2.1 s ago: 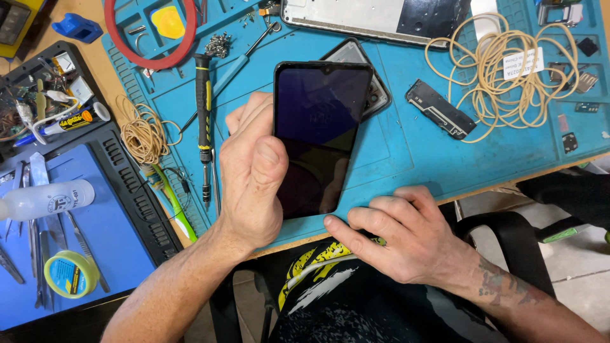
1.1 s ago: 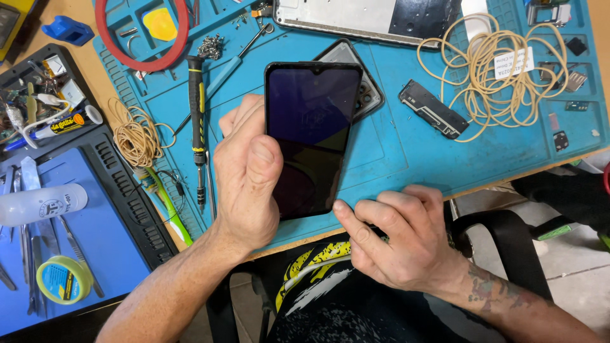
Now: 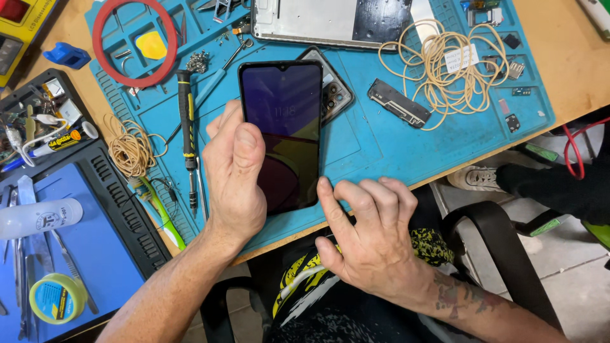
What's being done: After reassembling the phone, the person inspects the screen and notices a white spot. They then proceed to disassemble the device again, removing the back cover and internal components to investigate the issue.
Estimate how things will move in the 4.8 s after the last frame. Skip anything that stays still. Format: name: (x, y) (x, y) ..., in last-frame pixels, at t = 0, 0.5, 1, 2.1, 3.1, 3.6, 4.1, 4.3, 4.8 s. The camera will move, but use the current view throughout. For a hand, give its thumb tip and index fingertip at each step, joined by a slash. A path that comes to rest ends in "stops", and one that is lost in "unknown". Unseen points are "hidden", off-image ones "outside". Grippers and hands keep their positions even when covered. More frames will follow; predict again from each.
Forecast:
left hand: (250, 137)/(259, 164) (250, 140)/(275, 149) (246, 139)/(266, 158) (255, 142)/(263, 166) (257, 141)/(268, 163) (256, 140)/(267, 161) (254, 139)/(272, 156) stops
right hand: (319, 241)/(322, 186) (323, 221)/(322, 171) (332, 242)/(316, 205) (330, 160)/(339, 181) (321, 155)/(334, 163) (318, 146)/(335, 154) (313, 160)/(335, 164) stops

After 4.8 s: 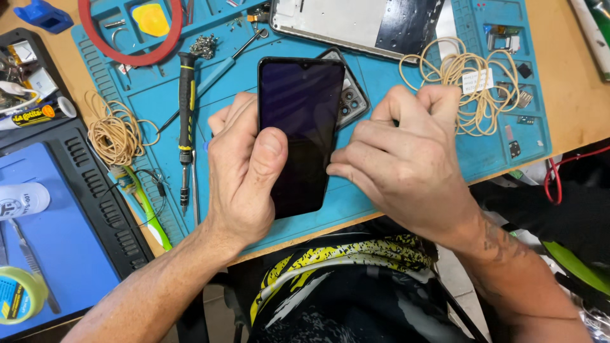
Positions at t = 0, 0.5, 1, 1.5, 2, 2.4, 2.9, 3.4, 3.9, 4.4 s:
left hand: (274, 141)/(284, 153) (275, 142)/(286, 153) (275, 144)/(281, 158) (274, 143)/(283, 155) (276, 146)/(285, 154) (276, 144)/(284, 156) (285, 143)/(295, 148) (281, 141)/(286, 155) stops
right hand: (319, 161)/(344, 170) (318, 191)/(348, 198) (324, 185)/(352, 207) (332, 153)/(369, 190) (328, 135)/(371, 168) (333, 143)/(358, 168) (326, 176)/(344, 180) (323, 206)/(342, 213) (320, 225)/(306, 205) (327, 242)/(311, 216)

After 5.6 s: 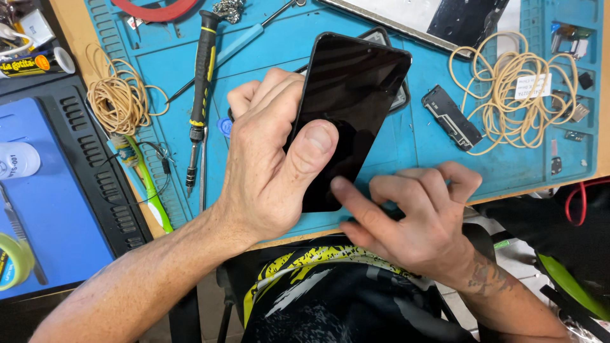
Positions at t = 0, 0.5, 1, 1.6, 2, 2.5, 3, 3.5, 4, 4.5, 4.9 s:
black smartphone: (341, 123) (344, 121) (346, 128) (337, 130) (339, 132) (341, 137) (333, 142) (342, 136) (329, 141) (333, 140) (329, 146)
left hand: (325, 132)/(321, 141) (326, 133)/(322, 142) (330, 135)/(327, 122) (316, 130)/(326, 100) (318, 130)/(331, 99) (317, 136)/(315, 144) (307, 141)/(294, 160) (330, 137)/(328, 141) (328, 136)/(334, 132) (327, 140)/(342, 124) (329, 135)/(331, 137)
right hand: (339, 237)/(336, 192) (348, 241)/(338, 219) (391, 142)/(397, 140) (352, 143)/(380, 129) (362, 133)/(385, 131) (417, 98)/(418, 54) (319, 53)/(337, 58) (395, 76)/(381, 70) (361, 78)/(387, 87) (406, 80)/(374, 78) (375, 89)/(374, 87)

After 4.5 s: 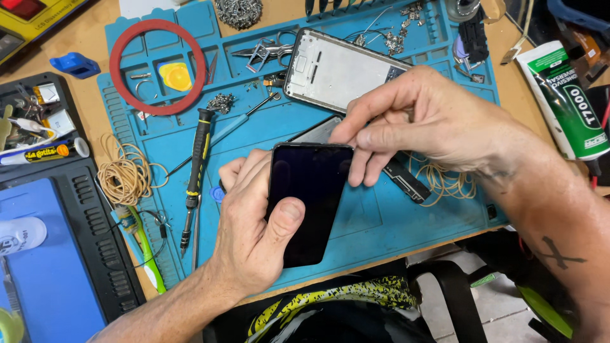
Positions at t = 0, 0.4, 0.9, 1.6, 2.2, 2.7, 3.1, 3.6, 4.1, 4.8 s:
black smartphone: (303, 205) (300, 209) (296, 216) (295, 218) (296, 219) (292, 222) stops
left hand: (295, 210)/(311, 188) (297, 204)/(304, 199) (297, 201)/(300, 197) (289, 204)/(299, 200) (288, 208)/(297, 205) (284, 207)/(292, 207) (285, 211)/(291, 208) (284, 210)/(293, 205) (287, 199)/(294, 202) (284, 197)/(289, 206)
right hand: (357, 154)/(335, 151) (335, 161)/(335, 158) (342, 170)/(330, 164) (329, 168)/(325, 163) (340, 166)/(331, 164) (330, 162)/(324, 158) (323, 166)/(328, 166) (321, 165)/(325, 165) (324, 168)/(319, 159) (327, 153)/(334, 162)

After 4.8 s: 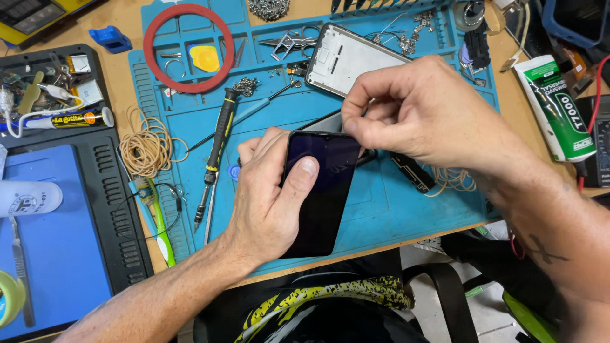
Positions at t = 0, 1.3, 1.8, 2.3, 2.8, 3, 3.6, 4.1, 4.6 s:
left hand: (311, 166)/(310, 181) (300, 169)/(302, 177) (295, 169)/(299, 172) (294, 168)/(296, 161) (293, 167)/(295, 155) (294, 168)/(297, 163) (300, 168)/(296, 179) (302, 166)/(302, 175) (301, 164)/(302, 169)
right hand: (348, 134)/(354, 142) (341, 170)/(352, 169) (336, 200)/(350, 204) (342, 178)/(351, 187) (342, 181)/(351, 183) (340, 178)/(349, 182) (325, 236)/(354, 225) (328, 218)/(360, 229) (328, 224)/(353, 224)

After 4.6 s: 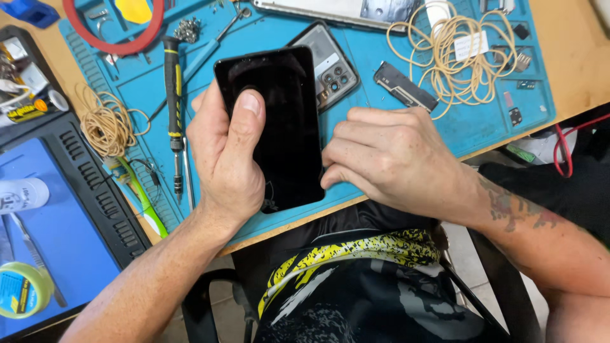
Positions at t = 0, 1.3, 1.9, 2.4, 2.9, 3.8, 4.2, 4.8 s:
left hand: (249, 105)/(265, 114) (247, 108)/(266, 120) (248, 108)/(266, 123) (250, 109)/(265, 126) (249, 111)/(268, 123) stops
right hand: (310, 172)/(340, 167) (290, 56)/(321, 81) (311, 94)/(318, 95) (315, 92)/(332, 94) (319, 91)/(330, 88) (317, 83)/(331, 85) (320, 75)/(333, 86) (312, 74)/(338, 89)

